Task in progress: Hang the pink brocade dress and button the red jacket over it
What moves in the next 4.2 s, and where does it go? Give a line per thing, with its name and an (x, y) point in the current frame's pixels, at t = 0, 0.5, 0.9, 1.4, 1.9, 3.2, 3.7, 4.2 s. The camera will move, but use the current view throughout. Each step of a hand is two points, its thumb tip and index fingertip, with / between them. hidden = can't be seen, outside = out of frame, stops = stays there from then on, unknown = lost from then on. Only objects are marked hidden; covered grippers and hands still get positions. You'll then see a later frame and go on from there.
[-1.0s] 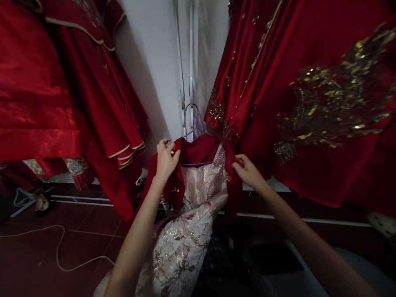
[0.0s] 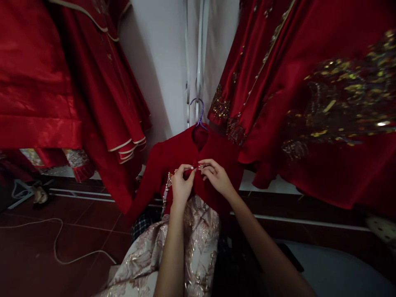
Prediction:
pink brocade dress: (193, 243) (193, 243) (193, 243) (193, 243) (193, 243) (185, 246) hidden hidden
red jacket with flower clasps: (195, 161) (196, 163) (194, 163) (196, 164) (194, 163) (196, 169) (192, 171) (195, 176)
left hand: (195, 171)/(194, 169) (194, 173)/(195, 169) (193, 174)/(194, 171) (199, 176)/(200, 173) (197, 175)/(198, 173) (216, 214)/(213, 199) unknown
right hand: (202, 169)/(200, 164) (202, 169)/(199, 164) (201, 169)/(197, 166) (203, 170)/(198, 163) (199, 172)/(195, 161) (216, 168)/(215, 169) (210, 168)/(206, 162) (198, 175)/(198, 166)

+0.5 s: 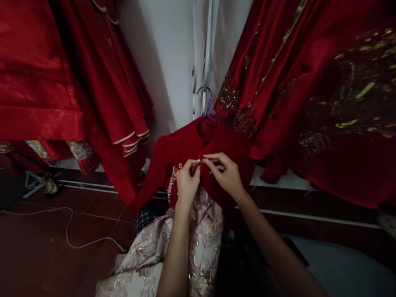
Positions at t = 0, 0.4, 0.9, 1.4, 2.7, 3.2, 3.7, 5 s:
pink brocade dress: (198, 239) (198, 239) (198, 239) (198, 239) (190, 239) hidden hidden (188, 250)
red jacket with flower clasps: (203, 157) (200, 156) (203, 157) (201, 157) (202, 163) (198, 164) (201, 170) (204, 169)
left hand: (200, 167)/(201, 163) (199, 168)/(200, 165) (205, 170)/(207, 167) (204, 169)/(204, 167) (223, 208)/(219, 194) unknown
right hand: (209, 163)/(205, 158) (208, 163)/(203, 159) (210, 164)/(205, 157) (205, 166)/(202, 155) (224, 162)/(222, 163) (218, 162)/(214, 156) (204, 169)/(204, 160) (193, 172)/(191, 164)

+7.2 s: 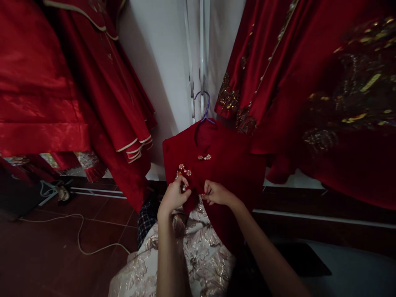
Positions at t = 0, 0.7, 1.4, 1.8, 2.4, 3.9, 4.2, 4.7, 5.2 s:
left hand: (188, 192)/(188, 186) (194, 183)/(194, 180) (193, 184)/(193, 183) (195, 185)/(194, 184) (196, 188)/(195, 187) (198, 186)/(195, 185) (198, 186)/(193, 185) (182, 171)/(185, 171) (185, 167)/(185, 165)
right hand: (202, 198)/(206, 192) (198, 181)/(203, 178) (197, 181)/(199, 179) (197, 182)/(199, 179) (199, 183)/(199, 181) (201, 183)/(200, 182) (200, 183)/(199, 182) (203, 188)/(201, 188) (201, 193)/(200, 192)

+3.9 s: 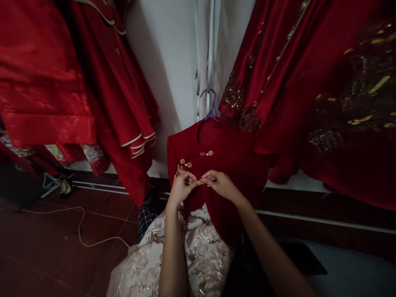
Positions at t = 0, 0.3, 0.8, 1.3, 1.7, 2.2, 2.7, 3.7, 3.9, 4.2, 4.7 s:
left hand: (201, 183)/(197, 182) (201, 184)/(196, 182) (185, 168)/(188, 169) (188, 164)/(188, 163) (180, 164)/(181, 163) (185, 165)/(187, 167) (187, 164)/(182, 163) (209, 157)/(209, 154) (208, 158)/(209, 156) (210, 157)/(209, 156) (205, 155)/(210, 153)
right hand: (203, 181)/(202, 180) (202, 181)/(201, 180) (206, 185)/(204, 185) (204, 190)/(202, 189) (205, 189)/(203, 189) (207, 189)/(205, 189) (210, 193)/(207, 192) (216, 198)/(211, 197) (216, 198)/(212, 197) (217, 197)/(212, 196) (213, 180)/(211, 178)

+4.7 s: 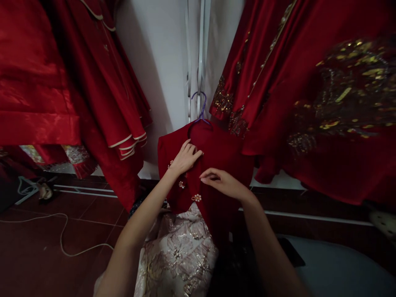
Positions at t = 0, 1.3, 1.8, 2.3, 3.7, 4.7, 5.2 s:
pink brocade dress: (179, 247) (179, 247) (195, 226) (192, 223) (187, 217) stops
red jacket with flower clasps: (204, 165) (203, 143) (178, 162) (158, 198) hidden (160, 193) (160, 193)
purple wire hanger: (200, 117) (200, 117) (206, 127) (203, 129) (203, 127) (202, 131) (203, 132)
left hand: (196, 156)/(201, 154) (177, 151)/(171, 137) (155, 152)/(155, 152) (166, 173)/(162, 155) (202, 163)/(202, 163) (215, 174)/(215, 173) (194, 156)/(194, 157)
right hand: (203, 181)/(202, 179) (220, 144)/(229, 143) (238, 138)/(242, 146) (233, 137)/(237, 139) (237, 161)/(234, 159) (238, 135)/(234, 136) (234, 135)/(232, 138)

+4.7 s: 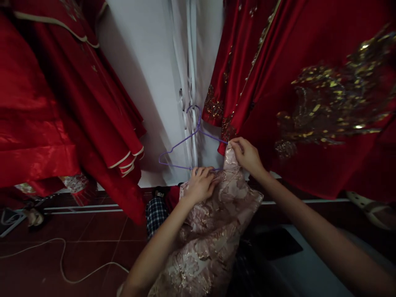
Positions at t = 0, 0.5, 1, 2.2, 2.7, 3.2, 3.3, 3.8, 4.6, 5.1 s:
pink brocade dress: (201, 235) (201, 235) (191, 234) (190, 230) (194, 225) (195, 228) stops
red jacket with flower clasps: (173, 196) (173, 196) (173, 196) (173, 196) (173, 196) (162, 207) (161, 208) (160, 206) (159, 190) (164, 171)
left hand: (217, 183)/(216, 181) (196, 169)/(195, 169) (151, 170)/(154, 171) (163, 158)/(165, 159) unknown

